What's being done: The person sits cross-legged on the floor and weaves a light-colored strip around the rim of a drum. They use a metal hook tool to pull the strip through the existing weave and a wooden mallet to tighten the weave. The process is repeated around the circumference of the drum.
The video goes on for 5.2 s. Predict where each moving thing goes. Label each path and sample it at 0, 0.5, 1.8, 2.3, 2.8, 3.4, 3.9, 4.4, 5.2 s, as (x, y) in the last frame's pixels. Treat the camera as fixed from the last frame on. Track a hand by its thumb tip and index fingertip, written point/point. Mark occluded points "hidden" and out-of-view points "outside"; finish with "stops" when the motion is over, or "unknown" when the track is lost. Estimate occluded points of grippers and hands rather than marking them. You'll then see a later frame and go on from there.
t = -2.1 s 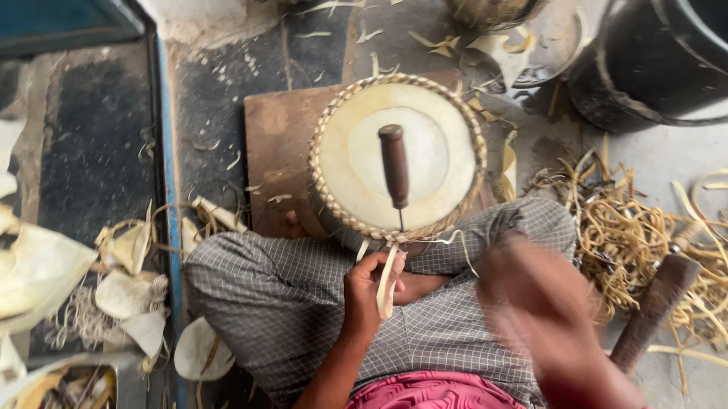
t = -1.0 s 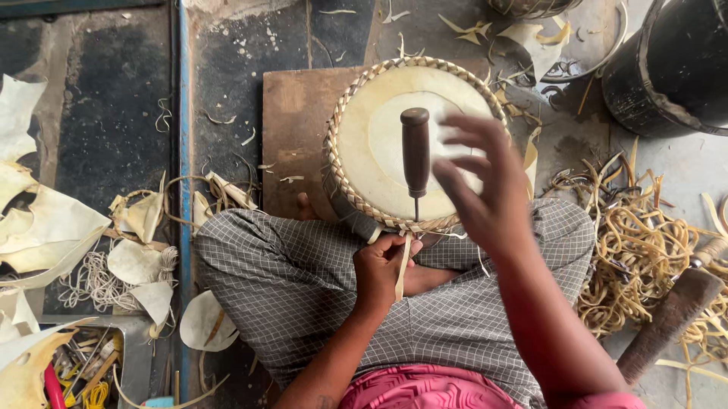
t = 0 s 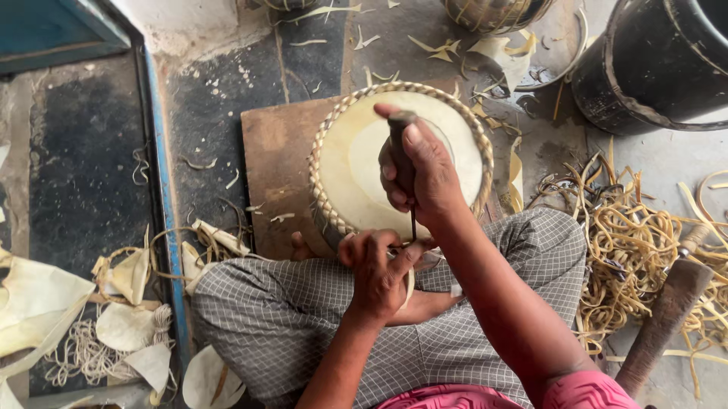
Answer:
metal drum with hide head and braided rim: (400, 168) (406, 166) (406, 167) (408, 171) (414, 167) (409, 171) (385, 163) (395, 172) (399, 172)
wooden-handled metal awl: (405, 165) hidden (449, 278) (449, 278) (459, 280) hidden hidden (506, 177) (399, 189)
pale rawhide strip: (408, 286) hidden (480, 222) (466, 216) (424, 158) stops
left hand: (430, 268)/(431, 250) (442, 283)/(426, 249) (423, 257)/(415, 246) (422, 257)/(415, 248) (431, 257)/(415, 246) (415, 252)/(403, 232) (397, 227)/(388, 229) (435, 268)/(406, 242) (407, 237)/(402, 229)
right hand: (413, 124)/(388, 118) (503, 272)/(502, 242) (432, 245)/(434, 232) (528, 192)/(508, 204) (429, 268)/(437, 269) (418, 300)/(418, 285) (465, 291)/(433, 253) (584, 156)/(540, 152) (404, 165)/(391, 188)

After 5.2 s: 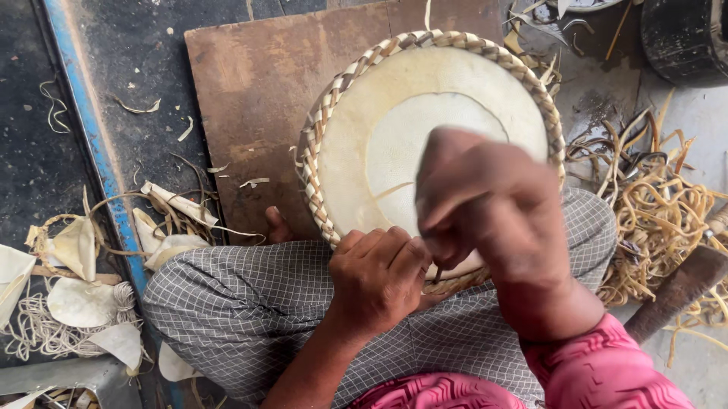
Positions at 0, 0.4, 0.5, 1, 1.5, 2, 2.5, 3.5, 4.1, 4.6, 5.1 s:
metal drum with hide head and braided rim: (430, 166) (428, 167) (426, 160) (431, 130) (431, 130) (431, 130) (431, 130) (431, 130) (431, 130) (434, 121) (438, 145)
wooden-handled metal awl: (446, 241) (415, 214) (450, 204) (441, 160) (441, 160) (441, 160) (441, 160) (436, 172) (449, 187) (466, 136) (527, 381)
pale rawhide strip: hidden hidden hidden hidden (414, 275) (397, 272) (404, 269) (409, 288) (418, 296) (441, 291) (459, 264)
left hand: (429, 248)/(423, 237) (413, 239)/(402, 232) (409, 233)/(396, 224) (388, 247)/(379, 241) (366, 245)/(384, 239) (414, 273)/(419, 261) (409, 242)/(411, 235) (418, 248)/(415, 248) (420, 244)/(412, 241) (467, 251)/(464, 227) (475, 292)/(462, 254)
right hand: (465, 215)/(435, 244) (407, 177)/(394, 129) (445, 212)/(480, 159) (404, 286)/(399, 277) (452, 271)/(450, 269) (445, 300)/(447, 290) (519, 188)/(603, 113) (423, 57)/(407, 78) (461, 95)/(436, 64) (472, 81)/(457, 12) (511, 389)/(482, 353)

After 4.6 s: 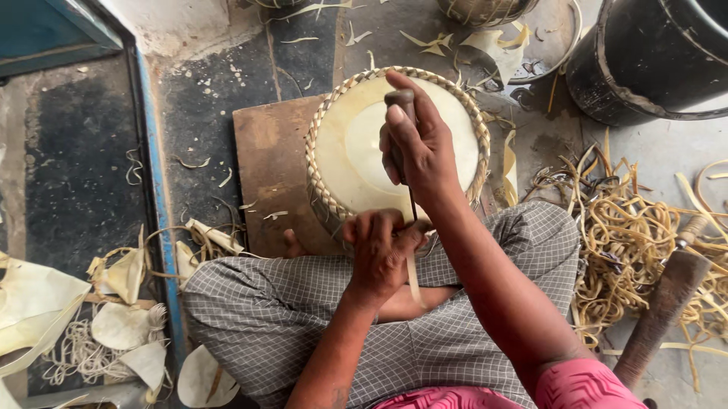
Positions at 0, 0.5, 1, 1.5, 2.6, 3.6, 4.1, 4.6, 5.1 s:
metal drum with hide head and braided rim: (397, 156) (401, 170) (406, 163) (406, 161) (399, 162) (393, 156) (386, 156) (389, 168) (389, 168)
wooden-handled metal awl: (404, 148) (478, 329) (431, 314) (431, 314) (521, 243) (502, 277) (457, 288) (438, 312) (450, 315)
pale rawhide strip: (422, 169) (422, 169) (422, 169) (422, 169) (422, 169) (422, 169) (422, 169) (430, 197) (429, 242)
pale rawhide strip: (413, 276) (424, 252) (435, 229) (478, 282) (406, 157) stops
left hand: (434, 250)/(428, 229) (446, 285)/(428, 249) (420, 265)/(413, 242) (422, 257)/(413, 248) (421, 260)/(413, 249) (428, 261)/(418, 249) (423, 254)/(417, 248) (432, 221)/(429, 216) (432, 261)/(426, 241)
right hand: (398, 113)/(390, 83) (471, 344)/(447, 319) (428, 239)/(435, 227) (427, 236)/(428, 232) (507, 263)/(533, 221) (534, 321)/(498, 268) (466, 323)/(466, 281) (444, 314)/(434, 280) (511, 220)/(498, 189)

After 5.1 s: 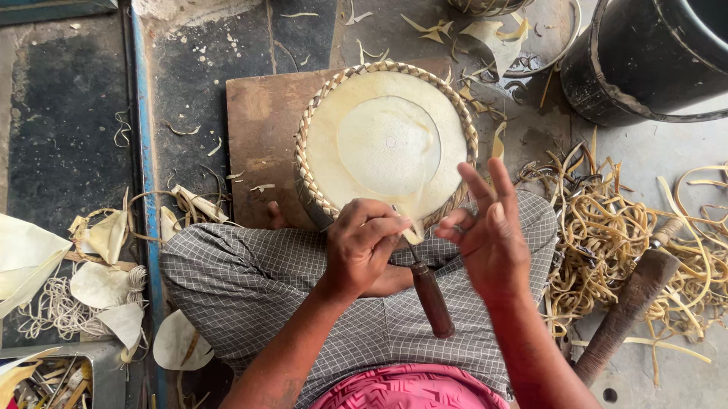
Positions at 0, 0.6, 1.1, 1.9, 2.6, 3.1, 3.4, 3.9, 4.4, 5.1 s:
metal drum with hide head and braided rim: (386, 150) (386, 150) (386, 150) (386, 150) (376, 147) (383, 152) (385, 150) (378, 154) (369, 156) (393, 152)
wooden-handled metal awl: (429, 293) (429, 293) (429, 293) (417, 291) (464, 292) (473, 340) (473, 340) (482, 355) (532, 243) (472, 225)
pale rawhide strip: (414, 222) (437, 246) (413, 237) (400, 185) (410, 240) (414, 247) (451, 279) (441, 267) stops
left hand: (417, 242)/(412, 222) (402, 227)/(392, 215) (428, 270)/(421, 269) (377, 216)/(370, 216) (390, 232)/(385, 221) (394, 248)/(395, 227) (397, 252)/(394, 230) (399, 263)/(395, 250) (444, 357)/(453, 336) (408, 241)/(404, 227)
right hand: (498, 206)/(489, 176) (462, 290)/(450, 283) (437, 278)/(434, 261) (409, 300)/(414, 262) (466, 323)/(471, 309) (433, 255)/(420, 268) (529, 320)/(502, 340) (502, 378)/(483, 342) (523, 272)/(518, 238) (503, 221)/(499, 182)

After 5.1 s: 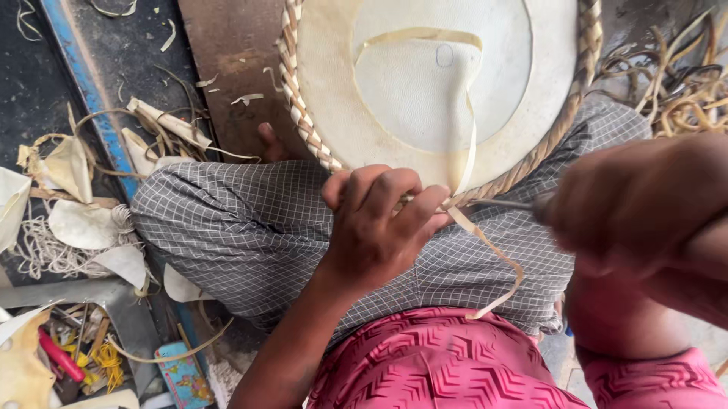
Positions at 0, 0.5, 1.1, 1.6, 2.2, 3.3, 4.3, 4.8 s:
metal drum with hide head and braided rim: (438, 80) (420, 77) (433, 70) (423, 108) (410, 109) (410, 109) (410, 109) (420, 98)
wooden-handled metal awl: (552, 209) (585, 263) (477, 293) (489, 314) (489, 314) (489, 314) (455, 297) (604, 357)
pale rawhide strip: (471, 55) (471, 55) (471, 55) (483, 212) (492, 222) (477, 231) (437, 167) (435, 215)
left hand: (447, 219)/(444, 201) (452, 213)/(444, 201) (431, 211)/(435, 196) (465, 236)/(483, 203) (455, 204)/(473, 187) (496, 284)/(474, 284) (424, 204)/(414, 205) (431, 218)/(431, 208)
right hand: (599, 202)/(609, 139) (598, 292)/(569, 228) (500, 283)/(463, 250) (500, 224)/(480, 229) (518, 251)/(504, 246) (489, 263)/(493, 262) (449, 289)/(422, 247) (532, 365)/(542, 352)

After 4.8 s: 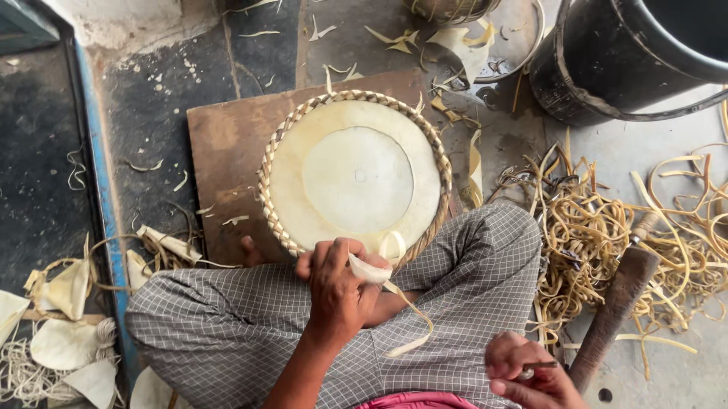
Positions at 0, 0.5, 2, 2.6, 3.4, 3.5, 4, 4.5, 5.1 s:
metal drum with hide head and braided rim: (354, 182) (355, 185) (355, 184) (335, 156) (330, 149) (328, 146) (329, 148) (329, 147) (339, 165)
wooden-handled metal awl: (535, 367) (468, 371) (468, 371) (416, 370) (415, 199) (412, 196) (411, 201) (402, 204) (398, 238)
pale rawhide strip: (381, 259) (380, 253) (396, 271) (409, 189) (430, 58) stops
left hand: (384, 270)/(384, 262) (360, 277)/(373, 264) (372, 266)/(369, 264) (352, 123)/(330, 134) (365, 146)/(336, 128) (370, 148)/(337, 129) (371, 154)/(331, 135) (375, 158)/(336, 137) (388, 185)/(356, 170)
right hand: (488, 391)/(491, 375) (438, 275)/(429, 279) (523, 335)/(503, 324) (434, 367)/(425, 352) (418, 214)/(418, 177) (419, 215)/(419, 178) (415, 215)/(412, 188) (412, 222)/(409, 192) (411, 248)/(392, 214)

